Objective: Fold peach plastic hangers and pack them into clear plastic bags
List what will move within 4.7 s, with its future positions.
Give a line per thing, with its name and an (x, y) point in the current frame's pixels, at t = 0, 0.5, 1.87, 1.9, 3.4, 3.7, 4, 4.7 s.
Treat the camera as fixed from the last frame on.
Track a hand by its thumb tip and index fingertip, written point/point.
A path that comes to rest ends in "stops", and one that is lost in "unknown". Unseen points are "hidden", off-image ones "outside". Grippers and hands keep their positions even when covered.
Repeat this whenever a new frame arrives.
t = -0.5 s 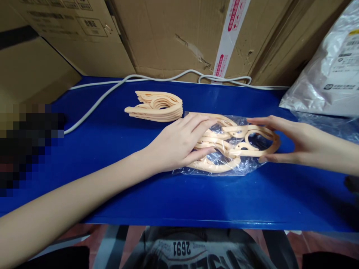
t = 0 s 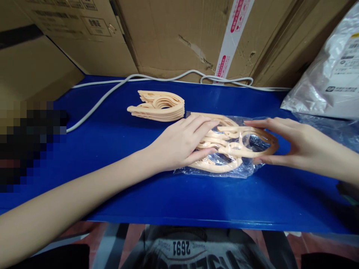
peach folding hanger: (247, 141) (237, 141) hidden hidden hidden hidden hidden hidden
left hand: (217, 150)/(218, 124) (217, 151)/(219, 126) (236, 181)/(239, 161) (237, 179)/(241, 160) (251, 181)/(258, 176) (249, 182)/(257, 173) (251, 182)/(259, 172) (248, 173)/(272, 172)
right hand: (254, 158)/(244, 124) (249, 154)/(237, 121) (258, 124)/(259, 107) (256, 126)/(257, 108) (252, 145)/(240, 130) (248, 147)/(236, 133) (247, 151)/(234, 135) (237, 151)/(223, 133)

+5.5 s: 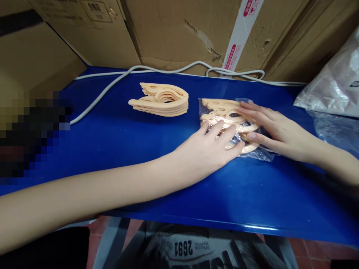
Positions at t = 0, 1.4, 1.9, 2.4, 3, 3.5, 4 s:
clear plastic bag of peach hangers: (233, 127) (234, 92) (245, 93) stops
clear plastic bag: hidden hidden hidden hidden (228, 128) (227, 144) (233, 148)
left hand: (227, 148)/(243, 141) (176, 123)/(178, 75) (210, 165)/(218, 139) (221, 166)/(223, 136) (204, 122)/(216, 98) (211, 132)/(220, 104) (211, 155)/(215, 130)
right hand: (246, 137)/(235, 109) (231, 98)/(230, 84) unknown

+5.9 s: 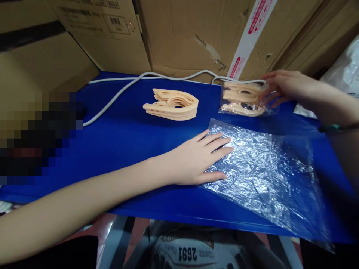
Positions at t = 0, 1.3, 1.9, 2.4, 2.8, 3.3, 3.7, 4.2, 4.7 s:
clear plastic bag of peach hangers: (247, 99) hidden (242, 99) (240, 100) (236, 97) (242, 99) stops
clear plastic bag: (264, 173) (264, 173) (264, 173) (264, 173) (264, 173) (251, 159) (245, 157) (244, 155) (240, 153)

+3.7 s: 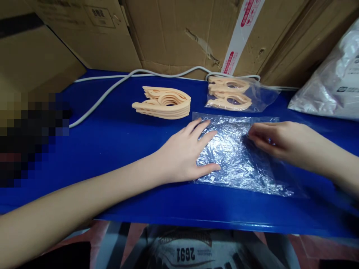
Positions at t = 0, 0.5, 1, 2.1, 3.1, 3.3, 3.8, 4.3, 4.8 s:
clear plastic bag: (240, 155) (238, 153) (234, 150) (235, 149) (237, 146) (237, 146) (237, 148) (235, 149) (233, 151)
left hand: (220, 169)/(215, 131) (224, 179)/(215, 126) (206, 149)/(213, 124) (212, 151)/(211, 126) (219, 165)/(211, 120) unknown
right hand: (249, 142)/(254, 146) (246, 142)/(244, 137) (257, 134)/(268, 115) (255, 135)/(256, 118) (246, 171)/(230, 146) (244, 172)/(228, 134) (265, 162)/(249, 129) (269, 156)/(250, 131) (275, 133)/(266, 119)

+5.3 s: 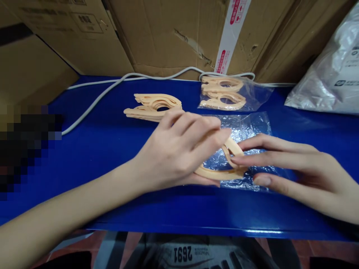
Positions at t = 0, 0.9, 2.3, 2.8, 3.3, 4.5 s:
clear plastic bag: (238, 146) (238, 146) (228, 153) stops
peach folding hanger: (213, 157) (221, 144) hidden (242, 135) (231, 137) (216, 134)
left hand: (223, 176)/(223, 129) (214, 169)/(217, 118) (201, 147)/(199, 123) stops
right hand: (250, 179)/(228, 166) (247, 145)/(237, 133) unknown

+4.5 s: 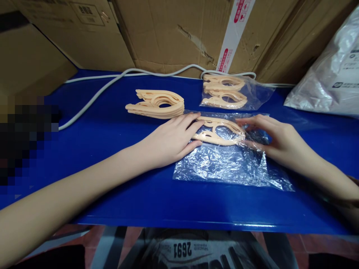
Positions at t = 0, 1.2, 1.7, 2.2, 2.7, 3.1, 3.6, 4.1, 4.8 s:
peach folding hanger: (156, 99) (163, 102) (186, 119) (212, 138) (222, 134) (227, 141) (221, 155) (216, 155) (225, 146)
left hand: (201, 142)/(203, 123) (177, 114)/(172, 90) (202, 139)/(198, 94) (217, 166)/(225, 119) (205, 150)/(210, 112) (207, 156)/(215, 121) (217, 149)/(218, 131) (211, 148)/(208, 136) (226, 157)/(217, 133)
right hand: (240, 141)/(234, 124) (248, 143)/(238, 121) (264, 132)/(253, 124) (244, 164)/(234, 148) (255, 152)/(250, 149) (246, 159)/(232, 134) (230, 174)/(220, 149) (238, 155)/(215, 147) (249, 147)/(227, 128)

